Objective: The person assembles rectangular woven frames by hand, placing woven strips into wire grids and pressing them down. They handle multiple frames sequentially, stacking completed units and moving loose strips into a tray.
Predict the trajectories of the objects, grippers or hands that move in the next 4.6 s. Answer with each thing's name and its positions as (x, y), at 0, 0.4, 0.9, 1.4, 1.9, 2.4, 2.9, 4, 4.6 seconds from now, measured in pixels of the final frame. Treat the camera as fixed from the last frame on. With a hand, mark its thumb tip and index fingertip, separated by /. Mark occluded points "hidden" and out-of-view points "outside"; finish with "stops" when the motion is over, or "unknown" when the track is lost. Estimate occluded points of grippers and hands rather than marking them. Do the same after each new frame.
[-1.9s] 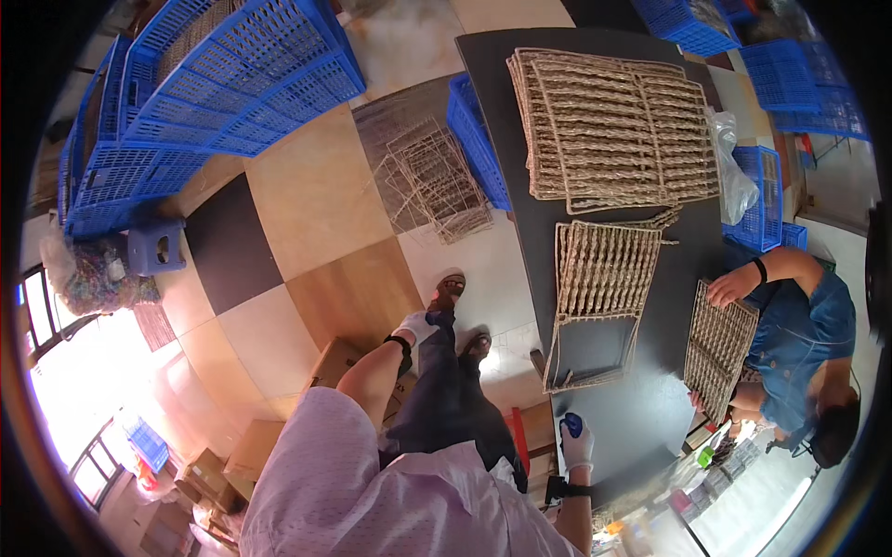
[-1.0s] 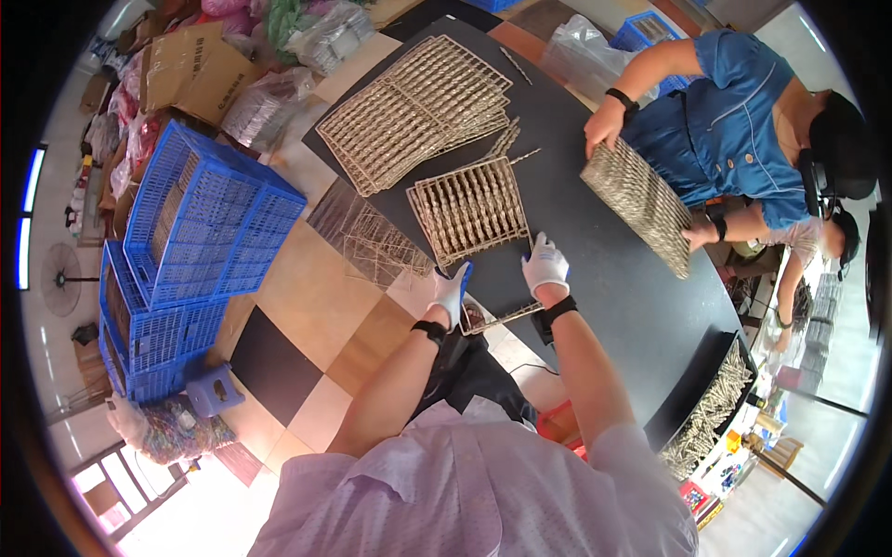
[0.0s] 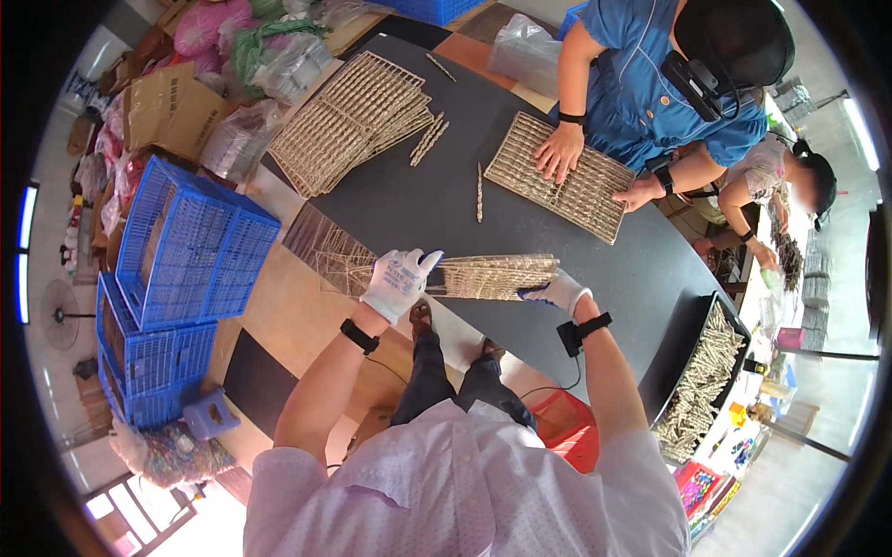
half-filled woven frame: (453, 276) (470, 277) (485, 272) (564, 292) (501, 294) (512, 299) stops
left hand: (420, 270)/(436, 254) (450, 274)/(463, 253) (499, 295)/(482, 262) (585, 297)/(569, 274) (513, 296)/(492, 282) (534, 293)/(519, 265) (533, 299)/(521, 275) (528, 292)/(520, 270) (522, 296)/(496, 282)
right hand: (525, 297)/(524, 274) (540, 303)/(546, 285) (555, 306)/(558, 290) (646, 316)/(645, 309) (575, 300)/(571, 302) (574, 309)/(573, 311) (580, 301)/(581, 304) (584, 315)/(601, 301) (532, 314)/(542, 287)

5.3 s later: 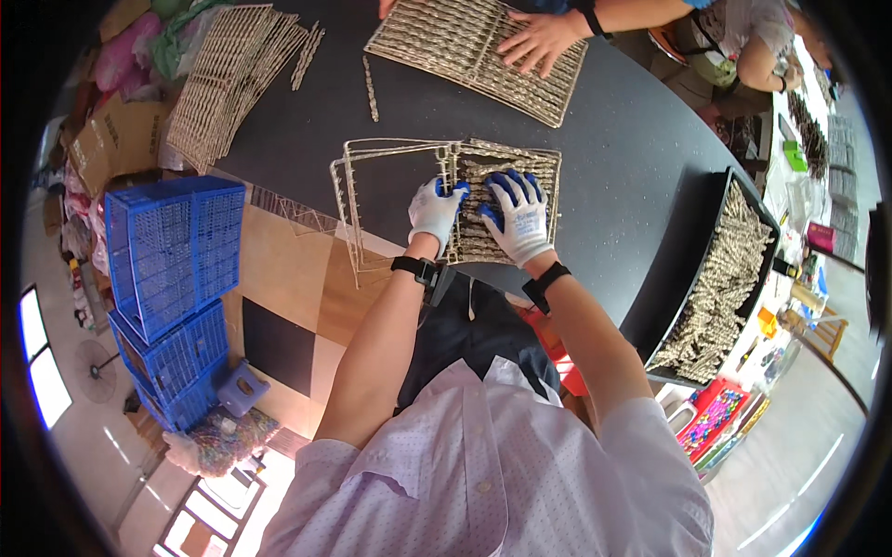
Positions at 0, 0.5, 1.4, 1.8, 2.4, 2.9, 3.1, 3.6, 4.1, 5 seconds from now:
half-filled woven frame: (452, 203) (465, 192) (463, 184) (462, 181) (444, 195) (442, 179) (435, 177) (444, 182) (454, 195) (473, 186)
bundle of twisted strips: (507, 184) (514, 172) (513, 176) (517, 167) (585, 170) (688, 300) (704, 293) hidden hidden hidden
left hand: (460, 189)/(449, 184) (484, 187)/(465, 181) (473, 182)/(455, 174) (466, 176)/(449, 170) (441, 176)/(420, 174) (423, 170)/(404, 167) (414, 168)/(397, 166) (434, 174)/(416, 174) (458, 181)/(437, 176) (485, 193)/(464, 175)
right hand: (486, 212)/(493, 182) (501, 234)/(492, 169) (502, 207)/(488, 160) (504, 194)/(497, 149) (604, 158)/(605, 141) (718, 302)/(713, 293) (739, 295)/(735, 288) (742, 289)/(741, 290) (528, 264)/(542, 198) (499, 250)/(499, 217)

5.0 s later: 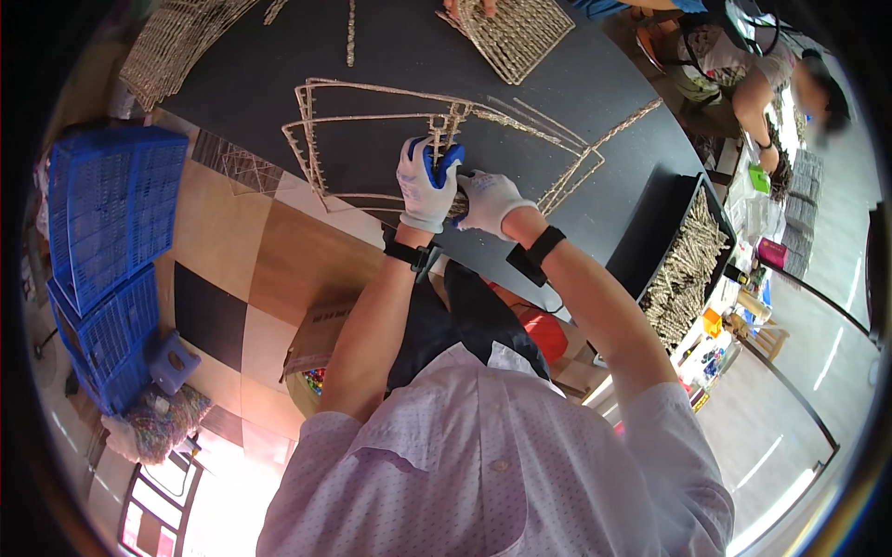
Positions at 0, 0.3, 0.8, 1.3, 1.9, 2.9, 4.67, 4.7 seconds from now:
half-filled woven frame: (443, 150) (457, 148) (435, 159) (442, 177) (449, 179) (462, 175) (268, 266) (264, 265)
bundle of twisted strips: (481, 209) (490, 216) (476, 224) (483, 245) (548, 222) (689, 251) hidden hidden
left hand: (454, 160)/(436, 137) (465, 156)/(453, 135) (447, 136)/(448, 136) (448, 152)/(452, 152) (458, 157)/(464, 152) (441, 163)/(450, 159) (295, 252)/(281, 250) (291, 251)/(278, 250)
right hand: (458, 222)/(461, 188) (466, 224)/(465, 200) (471, 240)/(469, 206) (480, 256)/(474, 222) (528, 232)/(533, 199) (706, 263)/(703, 251) (332, 260)/(341, 251) (329, 261)/(340, 248)

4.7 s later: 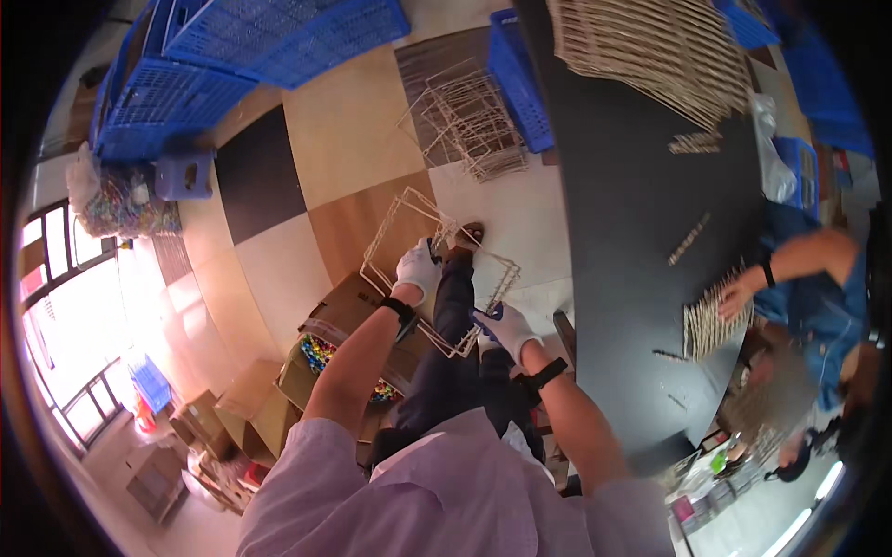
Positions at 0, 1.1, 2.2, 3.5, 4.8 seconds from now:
half-filled woven frame: (439, 272) (449, 134) (481, 121) (485, 135) (485, 135)
left hand: (440, 258)/(426, 241) (455, 141)/(449, 131) (488, 132)/(496, 120) (420, 304)/(416, 296) (464, 194)/(463, 189)

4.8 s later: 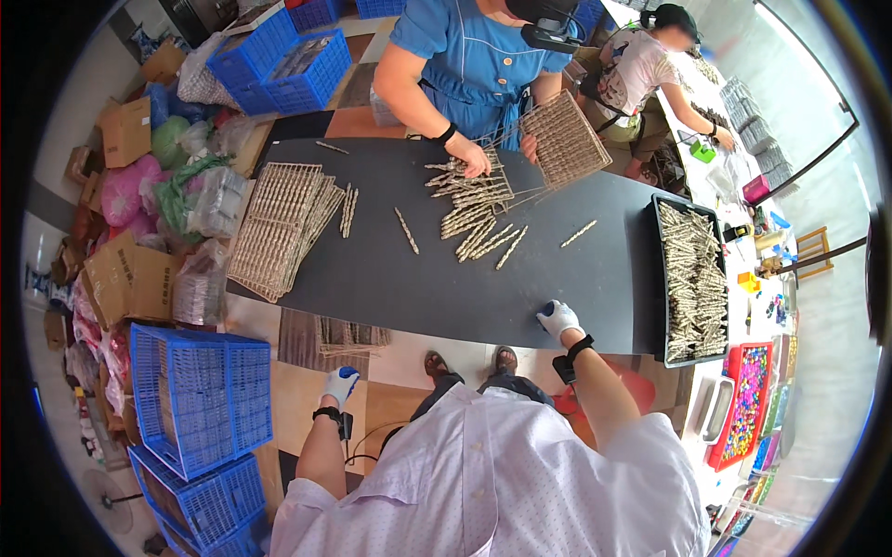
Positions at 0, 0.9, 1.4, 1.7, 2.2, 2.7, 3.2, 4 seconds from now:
full rectangular woven frame: (275, 227) (275, 227) (275, 227) (275, 227) (275, 227) (275, 231) (261, 227) (480, 300)
left hand: (357, 375)/(356, 374) (377, 403)/(374, 403) (375, 403)/(372, 403) (322, 361)/(313, 362) (278, 279)/(263, 300) (280, 283)/(273, 293) (281, 292)/(265, 295) (419, 316)/(398, 299)
right hand: (538, 314)/(549, 307) (544, 299)/(542, 304) (536, 304)/(541, 305) (456, 288)/(459, 275) (316, 160)/(332, 145) (319, 183)/(337, 168) (307, 183)/(310, 176) (552, 291)/(548, 272)

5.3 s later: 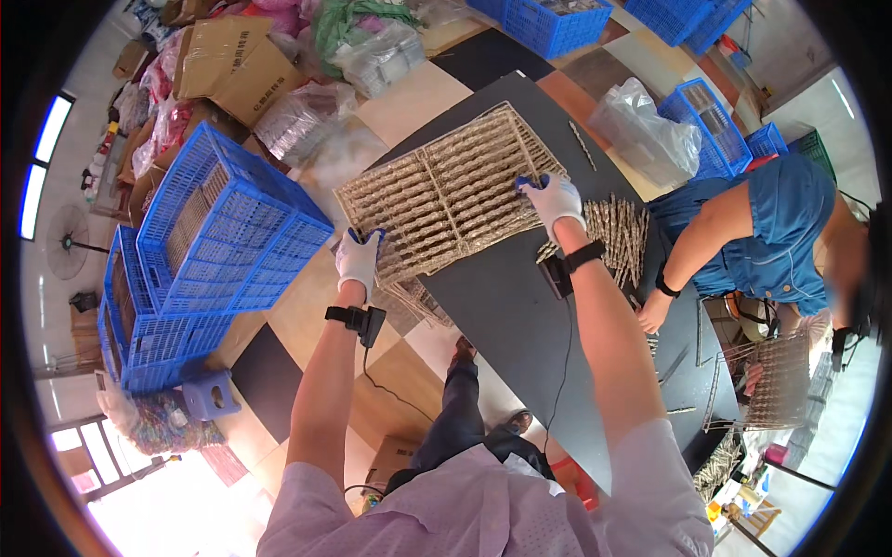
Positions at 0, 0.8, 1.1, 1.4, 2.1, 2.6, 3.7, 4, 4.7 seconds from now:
full rectangular woven frame: (446, 192) (445, 193) (449, 203) (454, 261) (491, 352) (496, 314) (531, 348) stops
second half-filled woven frame: (760, 382) (760, 382) (760, 382) (760, 382) (760, 382) (653, 444) (678, 482) (668, 480) (690, 520)
left hand: (375, 235)/(360, 232) (360, 239)/(352, 226) (361, 255)/(347, 235) (368, 280)/(354, 252) (400, 350)/(386, 333) (424, 316)/(402, 302) (636, 414)/(637, 395) (620, 435)/(615, 432) (613, 474)/(623, 478)
right hand: (521, 184)/(544, 178) (529, 188)/(542, 179) (542, 212)/(545, 191) (554, 297)/(543, 263) (561, 382)/(577, 363) (630, 385)/(659, 368) (682, 421)/(673, 415) (661, 428)/(656, 424) (665, 483)/(675, 471)

